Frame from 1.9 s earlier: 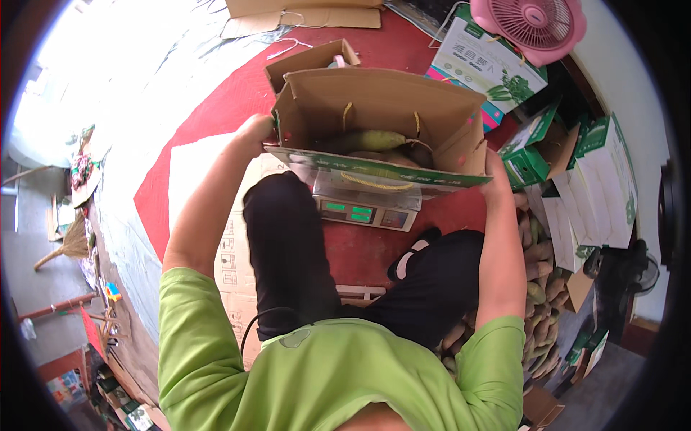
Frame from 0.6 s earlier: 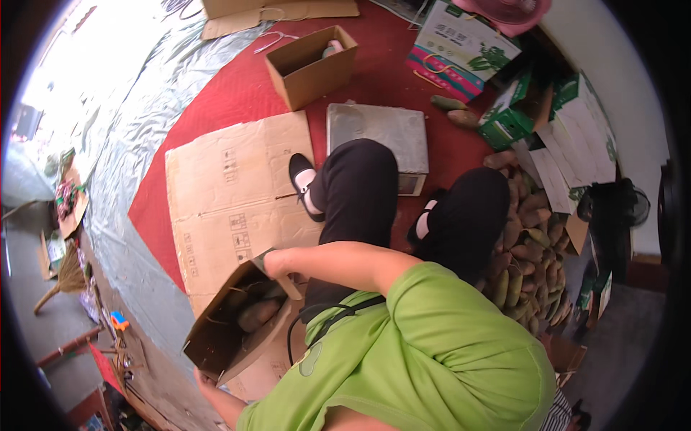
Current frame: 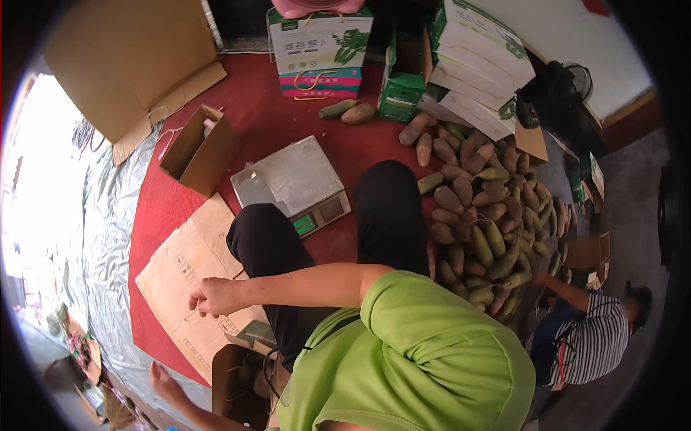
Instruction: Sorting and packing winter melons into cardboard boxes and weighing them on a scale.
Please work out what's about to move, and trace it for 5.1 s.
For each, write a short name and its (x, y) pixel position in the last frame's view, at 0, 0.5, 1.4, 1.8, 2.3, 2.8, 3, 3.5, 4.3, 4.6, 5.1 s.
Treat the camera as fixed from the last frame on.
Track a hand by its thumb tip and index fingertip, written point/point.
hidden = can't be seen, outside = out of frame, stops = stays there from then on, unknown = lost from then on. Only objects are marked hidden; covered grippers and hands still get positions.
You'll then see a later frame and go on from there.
green and white cardboard gift box: (483, 39) (483, 39) (483, 39) (465, 29) (496, 56) (494, 63) (497, 63) (495, 63) (419, 68) (312, 115) (279, 161)
left hand: (158, 365)/(153, 361) (246, 296)/(243, 291) (186, 261)/(188, 255) (322, 158)/(326, 142) (323, 172)/(327, 154) (311, 183)/(316, 165) (312, 183)/(315, 167) (312, 182)/(315, 173) (278, 173)/(267, 135) (254, 186)/(252, 173) (257, 200)/(261, 194)
right hand: (205, 307)/(197, 308) (372, 128)/(360, 121) (433, 80)/(435, 75) (424, 41)/(435, 29) (471, 76)/(490, 75) (438, 41)/(457, 40) (437, 35)/(459, 38) (444, 38)/(451, 41) (537, 87)/(520, 77) (418, 80)/(412, 92) (358, 122)/(354, 125)

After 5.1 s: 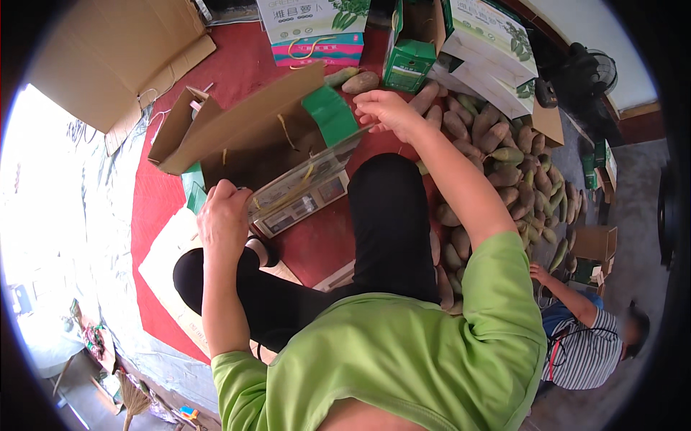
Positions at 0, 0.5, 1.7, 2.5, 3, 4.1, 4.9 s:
green and white cardboard gift box: (270, 149) (283, 143) (326, 146) (324, 136) (278, 147) (290, 134) (329, 150)
dark green oblong melon: hidden hidden hidden (439, 226) (435, 163) hidden hidden
left hand: (243, 201)/(247, 194) (250, 197)/(253, 189) (232, 200)/(232, 194) (236, 202)/(238, 194) (249, 203)/(251, 195) (254, 204)/(257, 196) (235, 201)/(237, 193)
right hand: (358, 103)/(354, 104) (368, 129)/(361, 120) (397, 230)/(397, 221) (454, 239)/(457, 225) (445, 184)/(455, 157) (231, 149)/(219, 143) (441, 249)/(443, 246)

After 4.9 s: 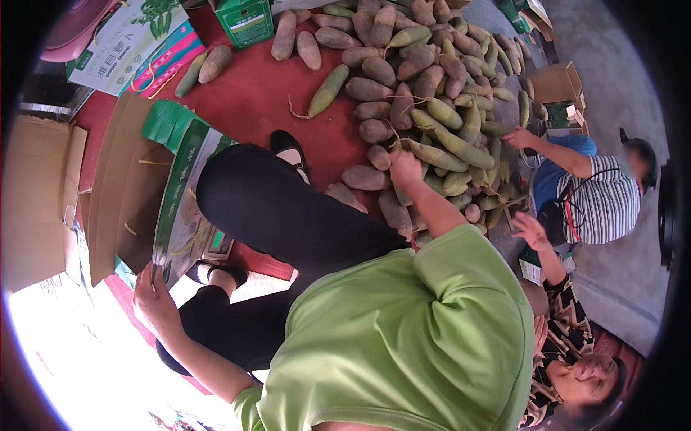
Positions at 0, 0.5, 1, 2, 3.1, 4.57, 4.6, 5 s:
green and white cardboard gift box: (162, 192) (156, 192) (148, 206) (151, 198) (163, 185) (146, 198) (147, 196) (149, 206)
long green melon: (465, 150) (465, 150) (460, 156) (121, 227) hidden hidden hidden hidden
plump green melon: hidden hidden hidden hidden (436, 123) (149, 214) (158, 214) hidden
left hand: (154, 273)/(152, 263) (160, 277)/(157, 264) (167, 271)/(165, 256) (162, 276)/(163, 254) (158, 278)/(155, 264) (165, 275)/(164, 256) (164, 275)/(163, 255) (161, 281)/(160, 265)
right hand: (393, 169)/(394, 165) (413, 160)/(416, 149) (414, 140)/(414, 140) (110, 226)/(116, 228) (435, 105)/(433, 93) (118, 201)/(124, 198) (125, 216)/(128, 206) (108, 172)/(113, 171)

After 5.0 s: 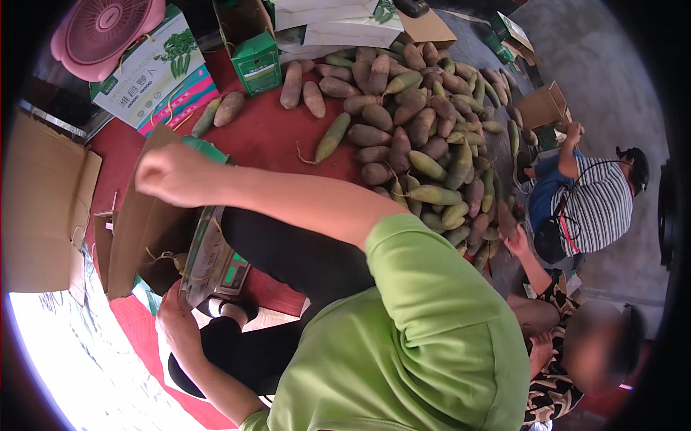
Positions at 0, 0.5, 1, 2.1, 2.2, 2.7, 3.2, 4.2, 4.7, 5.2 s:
green and white cardboard gift box: (173, 226) (183, 214) (186, 213) (174, 223) (174, 221) (173, 233) (174, 208) (180, 216) (181, 212) (177, 220)
yellow-green tapered melon: (435, 195) (435, 195) (435, 195) (331, 128) (270, 117) (128, 224) (160, 247) hidden hidden (188, 231)
right hand: (144, 184)/(147, 185) (360, 206)/(360, 207) (413, 192)/(409, 185) (392, 85)/(378, 90) (372, 51)/(342, 57) (109, 192)/(115, 196) (142, 223)/(144, 221) (404, 201)/(403, 200) (395, 189)/(400, 180) (401, 180)/(399, 186)

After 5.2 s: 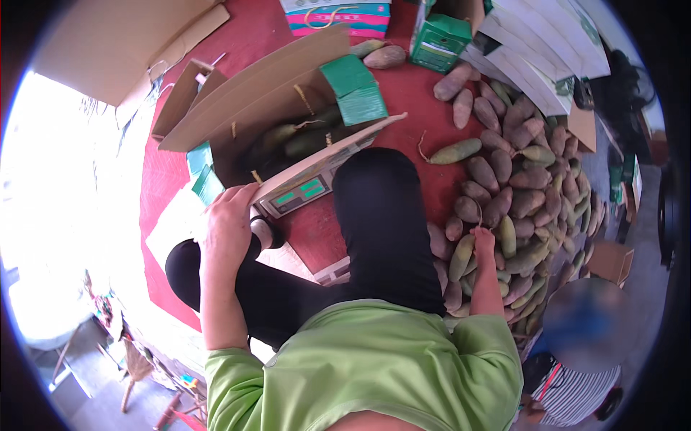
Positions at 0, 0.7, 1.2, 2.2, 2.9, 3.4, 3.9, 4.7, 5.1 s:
green and white cardboard gift box: (283, 127) (272, 137) (266, 137) (283, 141) (283, 141) (280, 134) (272, 135) (279, 134) (279, 134)
yellow-green melon with a long stem: (462, 256) (504, 122) (253, 144) hidden hidden hidden hidden hidden hidden
slender green melon: hidden hidden hidden hidden hidden (458, 234) (474, 161) (265, 160) (265, 160)
left hand: (247, 199)/(255, 186) (248, 201)/(256, 184) (245, 198)/(254, 182) (243, 182)/(235, 164) (249, 183)/(235, 165) (256, 196)/(252, 179) (242, 191)/(239, 177) (223, 179)/(220, 168) (224, 180)/(220, 169)
right hand: (476, 226)/(471, 229) (579, 135)/(561, 122) (270, 74)/(269, 97) (466, 212)/(465, 213) (449, 249)/(455, 257) (462, 238)/(459, 241) (497, 195)/(492, 189) (305, 84)/(327, 75) (450, 141)/(446, 140)

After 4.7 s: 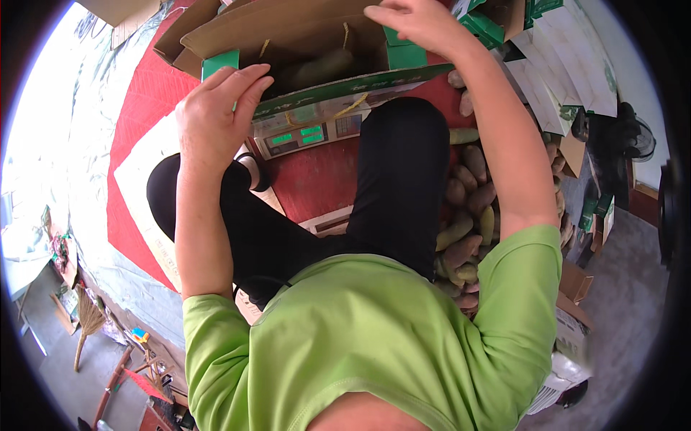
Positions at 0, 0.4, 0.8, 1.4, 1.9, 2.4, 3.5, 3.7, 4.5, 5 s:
small brownish melon: (438, 186) (438, 186) (438, 186) (438, 186) (438, 186) (438, 186) (456, 140) (499, 75) hidden hidden
left hand: (259, 83)/(261, 69) (264, 81)/(263, 70) (256, 75)/(256, 64) (213, 71)/(223, 57) (199, 68)/(207, 57) (208, 64)/(215, 52) (278, 113)/(273, 94) (279, 109)/(269, 95) (256, 89)/(259, 79) (215, 75)/(222, 66)
right hand: (373, 20)/(389, 23) (468, 122)/(463, 121) (413, 213)/(409, 214) (395, 221)/(395, 224) (407, 218)/(405, 216) (422, 200)/(421, 195) (446, 149)/(459, 139) (489, 91)/(502, 75) (469, 56)/(466, 42) (427, 216)/(426, 216)

